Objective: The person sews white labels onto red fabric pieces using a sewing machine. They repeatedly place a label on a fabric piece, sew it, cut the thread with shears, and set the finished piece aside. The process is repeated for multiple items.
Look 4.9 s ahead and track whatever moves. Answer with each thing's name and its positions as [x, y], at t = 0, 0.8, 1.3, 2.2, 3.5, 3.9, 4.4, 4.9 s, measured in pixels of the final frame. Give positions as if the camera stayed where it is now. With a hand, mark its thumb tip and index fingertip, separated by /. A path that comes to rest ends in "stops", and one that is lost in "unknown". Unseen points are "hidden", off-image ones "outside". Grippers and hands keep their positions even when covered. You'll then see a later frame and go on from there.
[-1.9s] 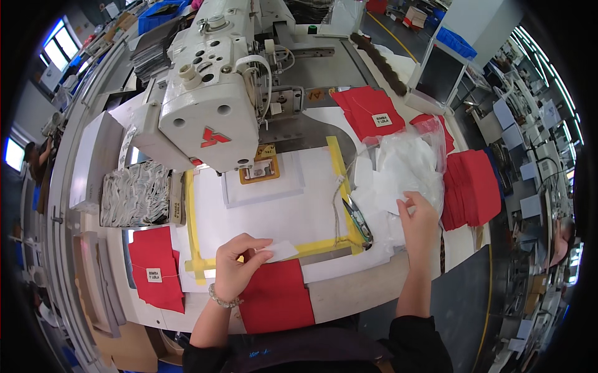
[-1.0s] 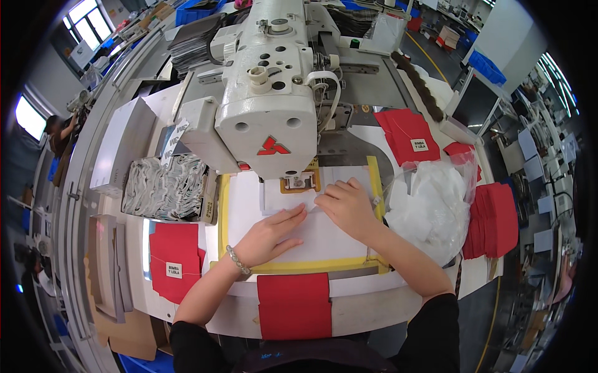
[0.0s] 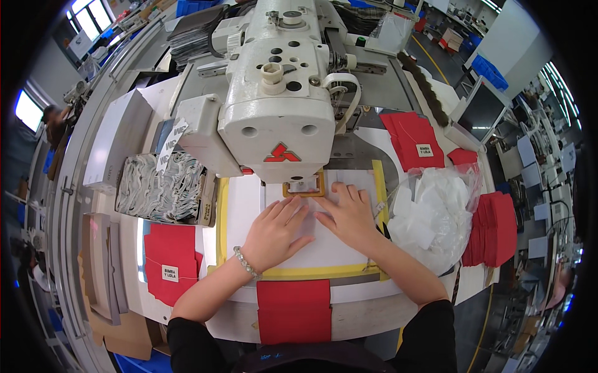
red fabric piece: [294, 306] [294, 306] [294, 306] [299, 310] [365, 210] [355, 209] [331, 191] [303, 190]
left hand: [309, 239]/[305, 205] [321, 224]/[314, 190] [321, 219]/[315, 191] [302, 295]/[305, 290] [321, 234]/[328, 226] [307, 226]/[313, 220] [288, 215]/[293, 207] [274, 211]/[276, 200]
right hand: [319, 217]/[317, 198] [320, 219]/[321, 199] [326, 222]/[323, 200] [347, 302]/[335, 294] [375, 239]/[389, 196] [367, 243]/[382, 198] [363, 215]/[365, 175] [340, 206]/[329, 196]

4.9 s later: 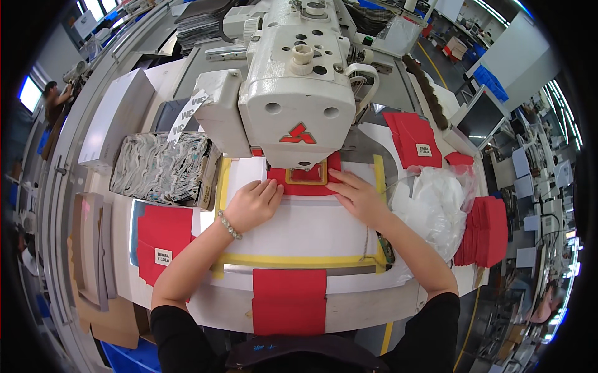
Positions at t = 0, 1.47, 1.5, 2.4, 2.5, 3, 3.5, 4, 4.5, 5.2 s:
left hand: [273, 198]/[276, 187] [271, 212]/[269, 199] [271, 211]/[269, 198] [267, 207]/[268, 193] [266, 208]/[269, 194] [265, 207]/[267, 193] [265, 206]/[268, 192] [181, 174]/[180, 173] [178, 199]/[175, 196] [279, 253]/[285, 247]
right hand: [339, 197]/[329, 186] [351, 207]/[339, 201] [350, 208]/[339, 201] [346, 210]/[337, 203] [346, 210]/[336, 203] [350, 214]/[342, 201] [402, 215]/[400, 207] [400, 217]/[398, 209] [397, 214]/[396, 206] [352, 230]/[347, 221]

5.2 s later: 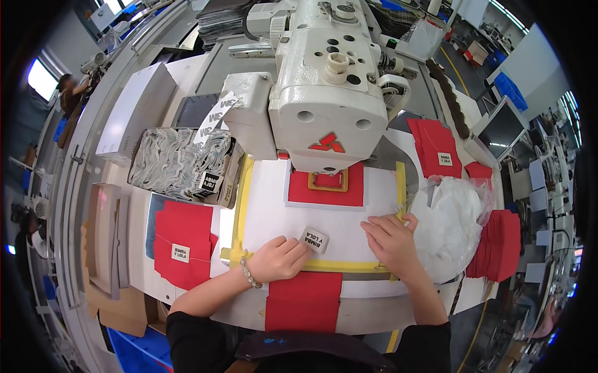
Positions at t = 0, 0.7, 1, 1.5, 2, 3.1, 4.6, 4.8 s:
white BIMBA Y LOLA label: [315, 240] [312, 237] [311, 236] [321, 240] [320, 244] [321, 201] [326, 182] [327, 182]
left hand: [296, 254]/[303, 248] [307, 243]/[316, 218] [300, 237]/[324, 238] [312, 254]/[312, 233] [322, 244]/[312, 233] [315, 203]/[316, 193] [315, 205]/[323, 189] [318, 211]/[325, 188]
right hand: [370, 235]/[366, 226] [349, 246]/[347, 241] [343, 258]/[341, 254] [346, 251]/[344, 246] [340, 248]/[342, 236] [331, 204]/[328, 199] [338, 190]/[336, 182] [338, 191]/[336, 183]

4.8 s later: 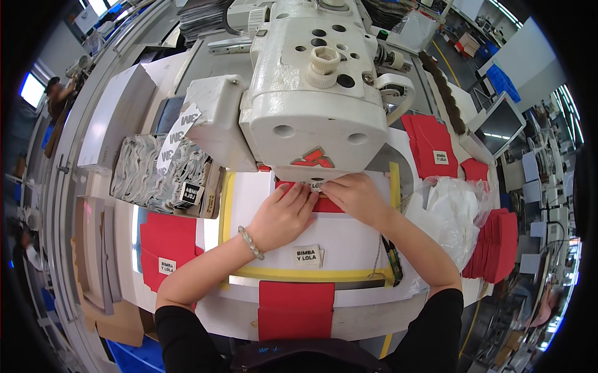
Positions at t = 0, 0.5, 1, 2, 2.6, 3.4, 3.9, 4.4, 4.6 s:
red fabric piece: [320, 199] [320, 199] [320, 199] [320, 199] [320, 199] [307, 200] [309, 198] stops
left hand: [307, 216]/[314, 193] [299, 218]/[307, 189] [301, 218]/[310, 192] [324, 230]/[328, 201] [330, 229]/[331, 203] [293, 212]/[291, 184] [291, 212]/[290, 183] [288, 213]/[288, 186] [288, 214]/[288, 188]
right hand: [328, 196]/[325, 187] [339, 204]/[333, 188] [333, 218]/[326, 201] [341, 195]/[336, 180] [340, 196]/[332, 178] [328, 206]/[313, 187] stops

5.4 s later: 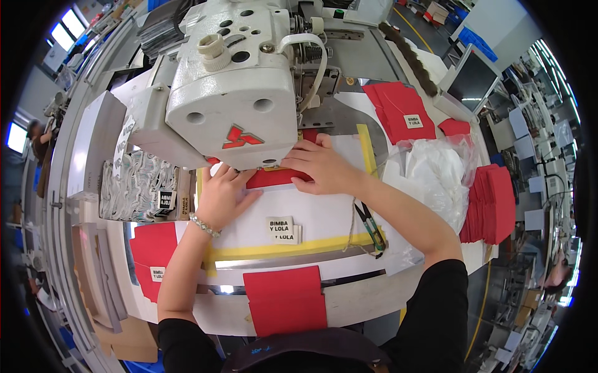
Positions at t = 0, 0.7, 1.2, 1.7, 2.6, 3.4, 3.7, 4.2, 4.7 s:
red fabric piece: [277, 173] [270, 181] [271, 184] [276, 185] [277, 186] [276, 181] [270, 176] [272, 176] [283, 176]
left hand: [258, 192]/[253, 170] [251, 200]/[248, 177] [252, 198]/[255, 182] [263, 187]/[269, 179] [262, 188]/[270, 177] [259, 184]/[265, 173] [252, 178]/[254, 170] [252, 181]/[255, 172] [254, 198]/[255, 183]
right hand: [295, 180]/[284, 165] [303, 191]/[290, 181] [301, 192]/[290, 181] [304, 194]/[293, 180] [298, 192]/[290, 182] [300, 185]/[296, 175] [296, 174]/[295, 167] [296, 178]/[297, 172] [329, 188]/[324, 183]

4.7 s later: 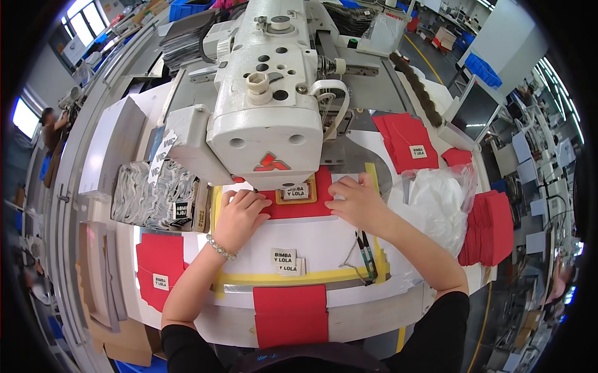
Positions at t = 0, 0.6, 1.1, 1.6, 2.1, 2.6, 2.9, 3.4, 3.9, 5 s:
red fabric piece: [295, 199] [294, 198] [291, 212] [290, 215] [291, 214] [250, 224] [243, 242] [241, 247] [225, 227] [191, 270]
white BIMBA Y LOLA label: [295, 191] [295, 190] [292, 218] [291, 222] [291, 220] [263, 232] [254, 251] [251, 256] hidden [199, 284]
green and black thread snips: [366, 256] [366, 256] [366, 256] [366, 256] [362, 249] [372, 240] [306, 226] [280, 215] [316, 221] [381, 237]
left hand: [265, 217]/[268, 203] [280, 218]/[274, 210] [268, 244]/[271, 237] [267, 249]/[274, 239] [267, 246]/[272, 237] [252, 267]/[259, 258] [245, 290]/[253, 279] [238, 291]/[245, 281] [193, 246]/[195, 238] [189, 272]/[172, 251]
right hand: [337, 212]/[332, 208] [329, 205]/[331, 204] [337, 236]/[330, 235] [368, 250]/[379, 240] [371, 256]/[378, 255] [368, 240]/[374, 219] [318, 230]/[307, 214] [293, 220]/[286, 208] [320, 221]/[321, 203] [382, 238]/[387, 223]

